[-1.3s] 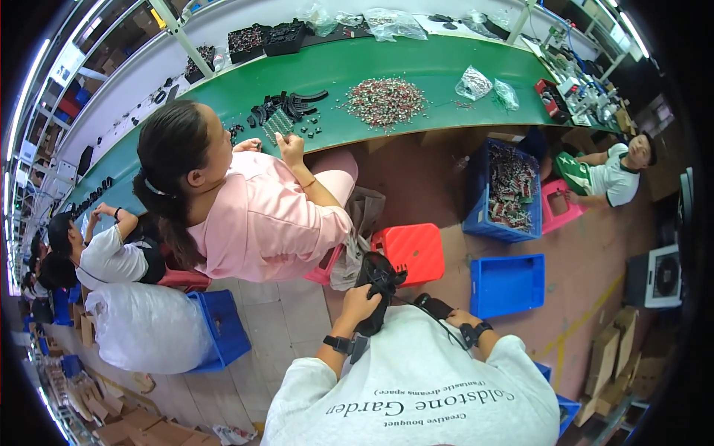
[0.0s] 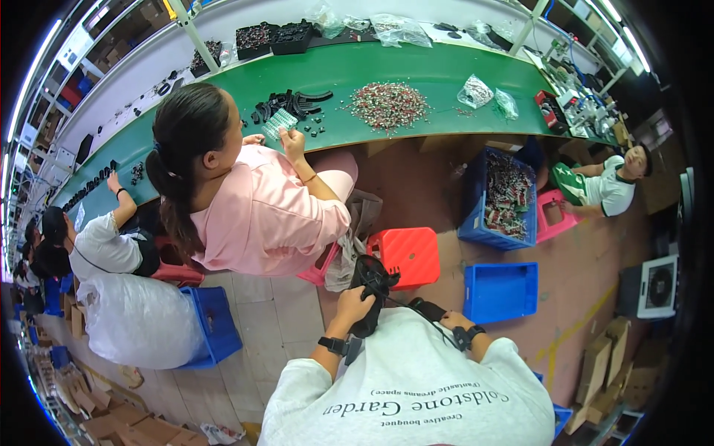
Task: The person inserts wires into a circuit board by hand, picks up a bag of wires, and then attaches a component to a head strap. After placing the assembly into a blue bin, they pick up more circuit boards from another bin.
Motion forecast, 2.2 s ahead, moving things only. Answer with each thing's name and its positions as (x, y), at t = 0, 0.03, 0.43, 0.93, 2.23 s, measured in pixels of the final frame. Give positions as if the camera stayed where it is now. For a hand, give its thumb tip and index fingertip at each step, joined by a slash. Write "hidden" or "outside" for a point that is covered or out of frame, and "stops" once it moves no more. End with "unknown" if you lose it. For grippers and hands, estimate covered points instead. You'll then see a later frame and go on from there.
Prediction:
green circuit board panel: (280, 124) (280, 124) (280, 124) (280, 124) (454, 207)
right hand: (441, 321)/(443, 318) (441, 321)/(443, 318) (441, 321)/(444, 319) (442, 319)/(444, 317) (456, 215)/(455, 215)

